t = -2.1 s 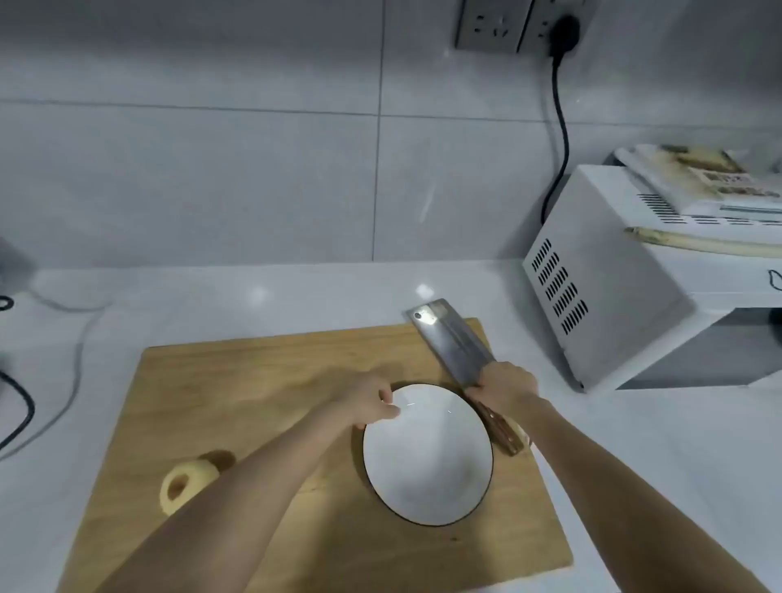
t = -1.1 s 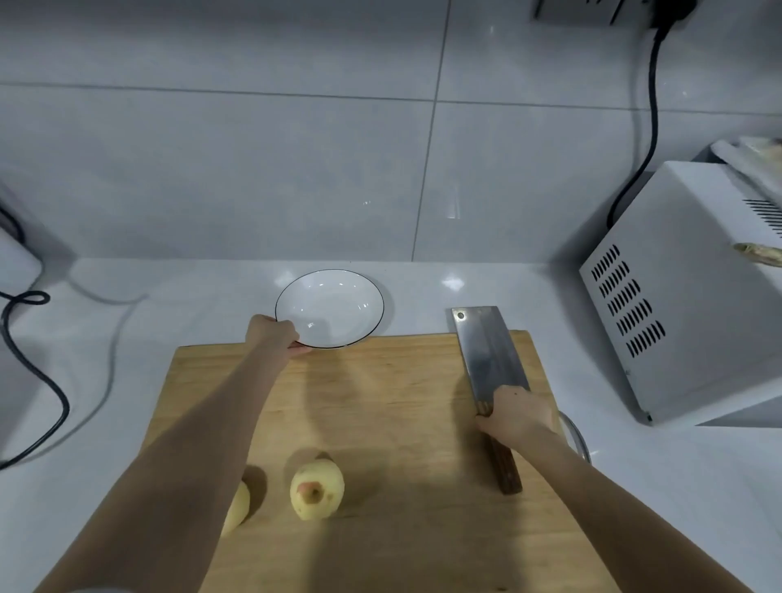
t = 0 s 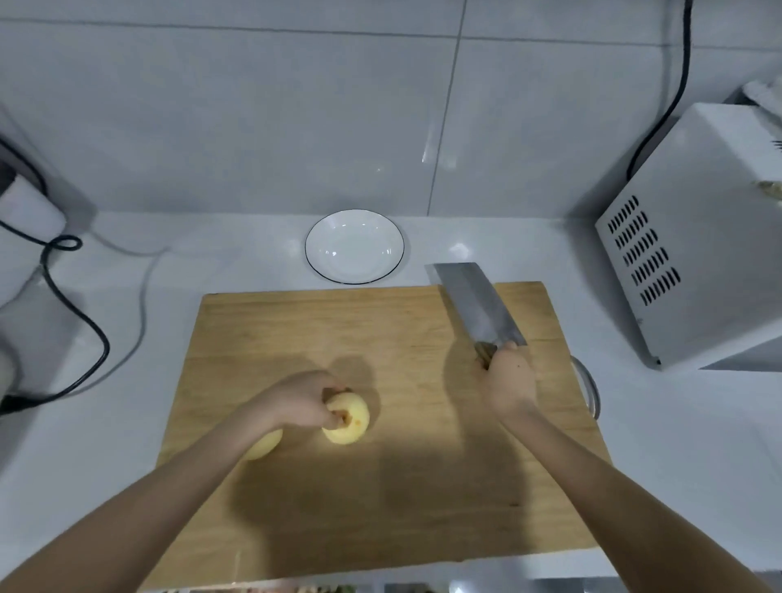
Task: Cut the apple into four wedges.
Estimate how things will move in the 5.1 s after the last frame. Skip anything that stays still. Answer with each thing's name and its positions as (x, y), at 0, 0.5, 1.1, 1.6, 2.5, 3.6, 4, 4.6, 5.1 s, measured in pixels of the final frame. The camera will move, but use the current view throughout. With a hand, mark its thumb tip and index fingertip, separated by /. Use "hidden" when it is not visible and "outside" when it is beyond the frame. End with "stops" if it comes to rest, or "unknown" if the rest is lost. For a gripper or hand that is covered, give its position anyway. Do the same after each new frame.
cleaver with wooden handle: (487, 325) (406, 352) (384, 383) (378, 376) (357, 377) (262, 434) (256, 436) (245, 428) (244, 412)
peeled apple: (346, 417) (372, 379) (371, 382) (371, 382) (354, 410) (332, 416) stops
peeled apple: (259, 438) (259, 438) (259, 438) (259, 438) (259, 438) (262, 428) (267, 424) (266, 421) (264, 410)
left hand: (341, 421)/(347, 395) (376, 382)/(353, 374) (374, 386)/(359, 380) (376, 386)/(362, 382) (351, 416)/(348, 402) (259, 424)/(249, 426) (262, 426)/(247, 423) (263, 424)/(248, 421) (258, 415)/(250, 413)
right hand: (482, 360)/(498, 355) (423, 395)/(448, 419) (409, 418)/(424, 418) (395, 404)/(416, 417) (382, 411)/(412, 432) (287, 464)/(318, 475) (283, 464)/(313, 470) (279, 454)/(300, 471) (278, 433)/(290, 443)

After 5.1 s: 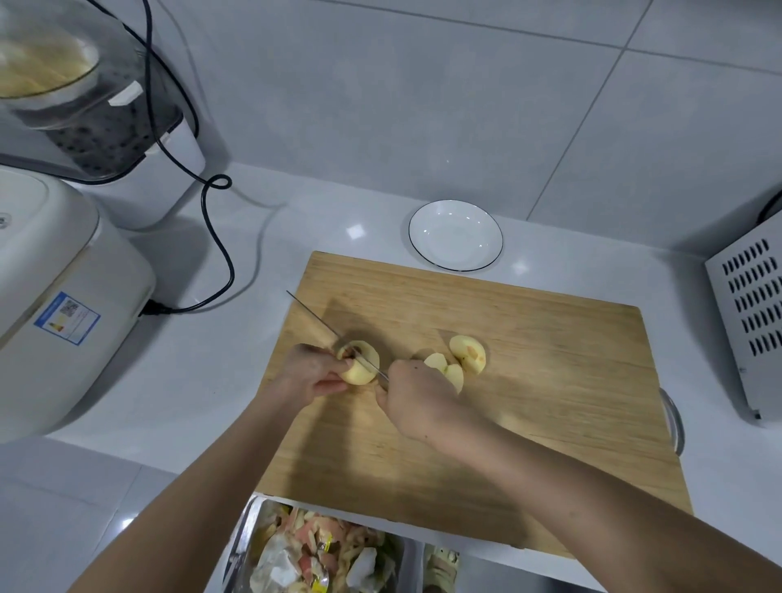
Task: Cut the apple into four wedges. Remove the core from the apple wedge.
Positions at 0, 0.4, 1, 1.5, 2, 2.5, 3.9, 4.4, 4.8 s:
cleaver with wooden handle: (357, 356) (361, 366) (389, 371) (407, 374) (418, 369) (427, 364) (427, 371) (427, 365) (422, 354)
peeled apple: (359, 362) (359, 365) (354, 393) (354, 376) (370, 379) (379, 381) (378, 383) (380, 380) (377, 369)
left hand: (355, 365)/(345, 362) (355, 367)/(347, 360) (359, 405)/(358, 379) (363, 382)/(364, 369) (378, 378)/(382, 372) (390, 379)/(396, 368) (399, 369)/(405, 373) (401, 362)/(409, 366) (377, 337)/(415, 345)
right hand: (384, 381)/(390, 394) (383, 399)/(392, 414) (404, 407)/(419, 432) (412, 401)/(421, 432) (421, 397)/(428, 430) (431, 390)/(440, 421) (427, 396)/(434, 427) (428, 391)/(437, 421) (427, 370)/(436, 399)

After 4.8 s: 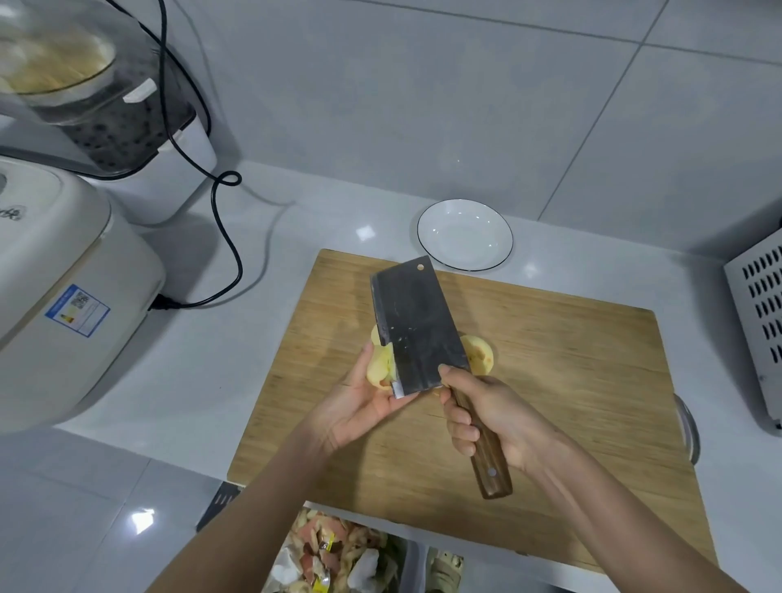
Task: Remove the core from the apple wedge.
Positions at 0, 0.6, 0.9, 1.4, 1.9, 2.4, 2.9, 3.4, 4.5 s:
cleaver with wooden handle: (429, 352) (411, 327) (380, 360) (378, 365) (382, 359) (377, 362) (366, 374) (355, 378) (405, 338)
peeled apple: (382, 367) (377, 353) (378, 345) (383, 347) (388, 351) (389, 357) (362, 370) (352, 374) (359, 365)
left hand: (383, 334)/(422, 344) (367, 344)/(386, 329) (378, 340)/(398, 326) (384, 356)/(397, 333) (382, 353)/(398, 336) (385, 361)/(395, 346) (375, 376)/(376, 350) (369, 375)/(368, 354) (356, 343)/(386, 354)
right hand: (433, 369)/(442, 399) (433, 377)/(452, 411) (411, 411)/(428, 421) (425, 426)/(445, 427) (424, 417)/(445, 424) (420, 431)/(441, 429) (399, 416)/(425, 426) (391, 448)/(417, 448) (409, 378)/(423, 418)

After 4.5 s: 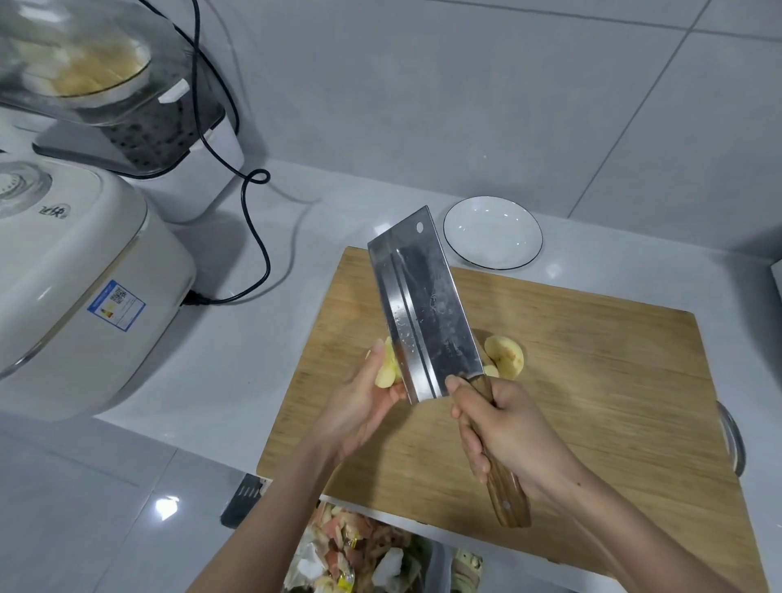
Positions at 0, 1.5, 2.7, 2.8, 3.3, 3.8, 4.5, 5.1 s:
cleaver with wooden handle: (439, 337) (454, 346) (411, 517) (398, 552) outside (484, 508) (540, 390) (512, 348)
peeled apple: (389, 364) (393, 351) (312, 527) (291, 559) (291, 589) (356, 465) (362, 377) (362, 377)
left hand: (386, 342)/(415, 353) (403, 326)/(427, 347) (365, 519)/(342, 472) (352, 556)/(334, 505) (354, 553)/(340, 529) (368, 446)/(359, 432) (422, 334)/(404, 339) (441, 328)/(448, 326)
right hand: (443, 379)/(457, 420) (460, 381)/(474, 417) (434, 552)/outside (420, 589)/outside outside (500, 544)/outside (547, 422)/(560, 462) (511, 383)/(510, 424)

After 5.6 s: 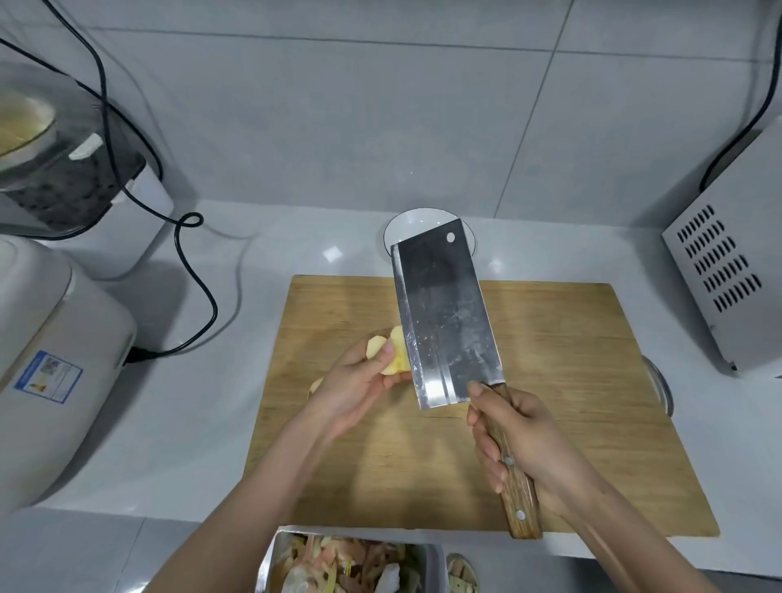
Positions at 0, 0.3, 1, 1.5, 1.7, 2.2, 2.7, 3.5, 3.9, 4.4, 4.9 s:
cleaver with wooden handle: (457, 347) (459, 354) (466, 364) (467, 373) (463, 357) (462, 360) (445, 339) (412, 377) (412, 372) (404, 369) (387, 377)
peeled apple half: (389, 351) (391, 351) (402, 355) (406, 364) (403, 350) (396, 348) (394, 353) (389, 351) (392, 352) (391, 355) (351, 373)
left hand: (394, 342)/(408, 338) (397, 338)/(413, 337) (412, 338)/(421, 344) (419, 351)/(429, 352) (418, 339)/(426, 340) (401, 319)/(431, 317) (405, 353)/(409, 332) (418, 383)/(408, 321) (417, 385)/(407, 331) (414, 372)/(402, 347) (374, 382)/(357, 349)
right hand: (462, 385)/(470, 425) (468, 397)/(474, 436) (469, 403)/(483, 443) (469, 405)/(483, 442) (465, 396)/(478, 433) (473, 385)/(484, 424) (471, 407)/(501, 444) (456, 447)/(476, 452) (457, 437)/(477, 446) (443, 438)/(465, 445) (408, 438)/(434, 458)

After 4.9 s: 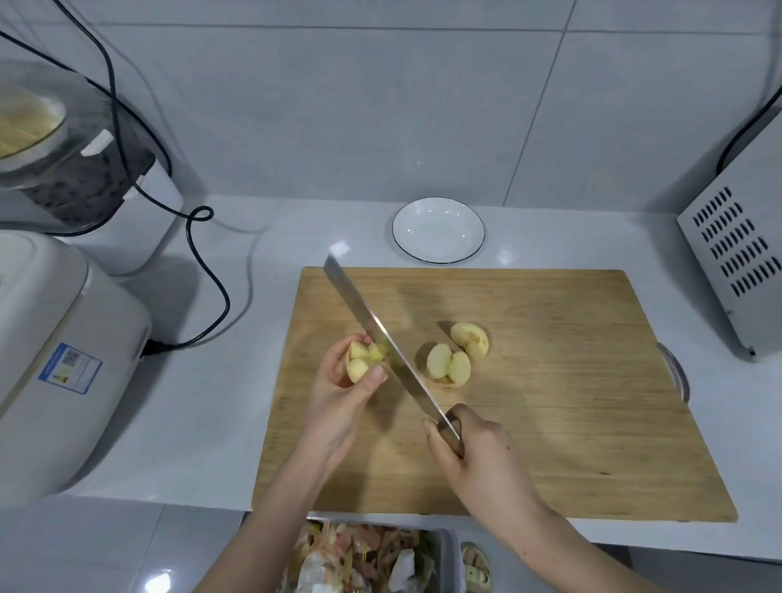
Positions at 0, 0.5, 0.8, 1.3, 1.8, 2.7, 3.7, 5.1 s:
cleaver with wooden handle: (400, 364) (448, 342) (465, 340) (444, 369) (475, 366) (540, 364) (512, 336) (524, 330)
peeled apple half: (364, 361) (373, 379) (381, 398) (358, 510) (376, 427) (383, 360) stops
left hand: (388, 368)/(369, 338) (386, 364)/(389, 350) (402, 403)/(404, 374) (392, 537)/(388, 491) (392, 417)/(395, 393) (468, 373)/(447, 353) (447, 339)/(457, 342) (480, 343)/(469, 339)
right hand: (422, 424)/(448, 443) (458, 402)/(482, 436) (477, 396)/(501, 429) (462, 416)/(486, 446) (492, 413)/(519, 444) (546, 401)/(575, 443) (510, 374)/(511, 413) (524, 377)/(532, 423)

